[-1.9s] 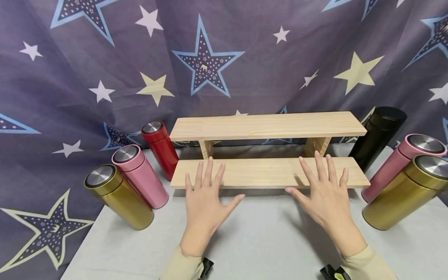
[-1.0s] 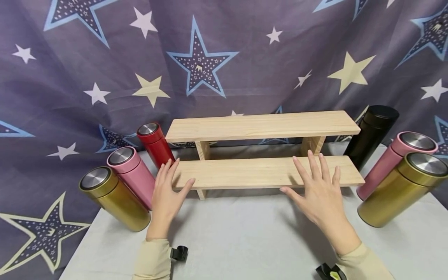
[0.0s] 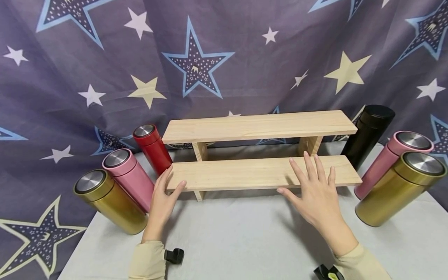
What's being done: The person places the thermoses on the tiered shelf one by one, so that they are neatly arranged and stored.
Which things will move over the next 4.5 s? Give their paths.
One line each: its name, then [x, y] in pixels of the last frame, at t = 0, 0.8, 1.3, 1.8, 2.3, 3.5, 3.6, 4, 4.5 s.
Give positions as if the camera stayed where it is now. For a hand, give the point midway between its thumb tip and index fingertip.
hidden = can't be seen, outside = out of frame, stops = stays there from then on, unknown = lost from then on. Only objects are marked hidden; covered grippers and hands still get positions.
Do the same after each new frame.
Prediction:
right hand: [279, 174] [280, 174] [286, 168] [303, 171] [347, 188] unknown

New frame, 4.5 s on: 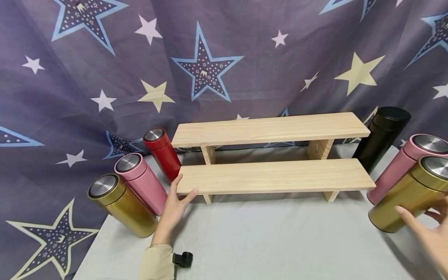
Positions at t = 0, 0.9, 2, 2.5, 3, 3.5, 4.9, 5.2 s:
gold thermos: [413, 194] [413, 194] [413, 191] [401, 183] [389, 167] [376, 154] [356, 100] [352, 93]
right hand: [406, 196] [401, 198] [407, 197] [392, 190] [373, 178] [357, 166] [340, 109] [338, 100]

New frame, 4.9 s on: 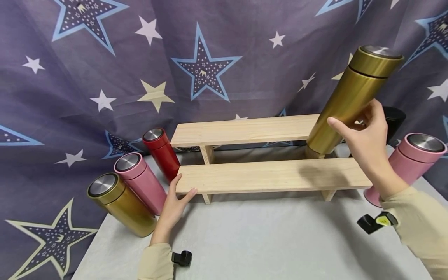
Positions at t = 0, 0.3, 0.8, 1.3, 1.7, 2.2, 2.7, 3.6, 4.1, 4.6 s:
gold thermos: [352, 100] [348, 93] [346, 83] [340, 81] [336, 82] [331, 82] [324, 83] stops
right hand: [337, 109] [335, 100] [334, 89] [328, 87] [325, 86] [321, 87] [314, 88] [321, 94] [334, 115] [343, 139]

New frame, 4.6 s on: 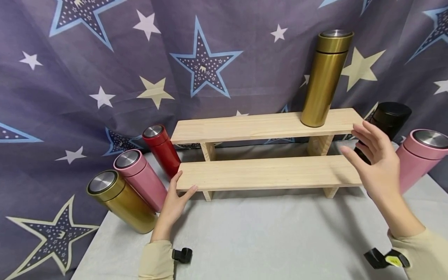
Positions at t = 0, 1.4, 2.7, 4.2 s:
right hand: [346, 136] [389, 176] [418, 181] [394, 174]

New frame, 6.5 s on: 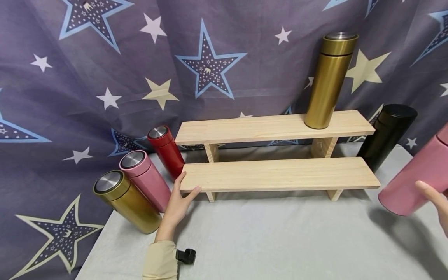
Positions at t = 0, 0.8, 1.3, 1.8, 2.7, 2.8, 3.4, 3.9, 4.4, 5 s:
pink thermos: [422, 170] [410, 162] hidden hidden [340, 144] [337, 143] [319, 139] [308, 128] [306, 114] [303, 99]
right hand: [413, 173] [401, 168] unknown

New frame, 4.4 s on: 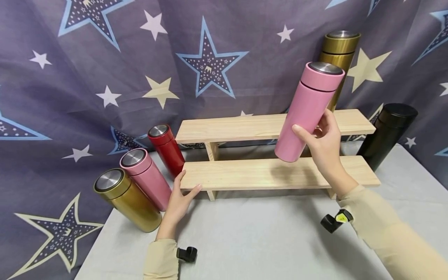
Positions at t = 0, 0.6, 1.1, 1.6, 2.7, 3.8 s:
pink thermos: [308, 112] [305, 98] [295, 88] [283, 81] [275, 82] [271, 83]
right hand: [298, 115] [294, 102] [286, 91] [275, 85] [268, 85] [268, 89]

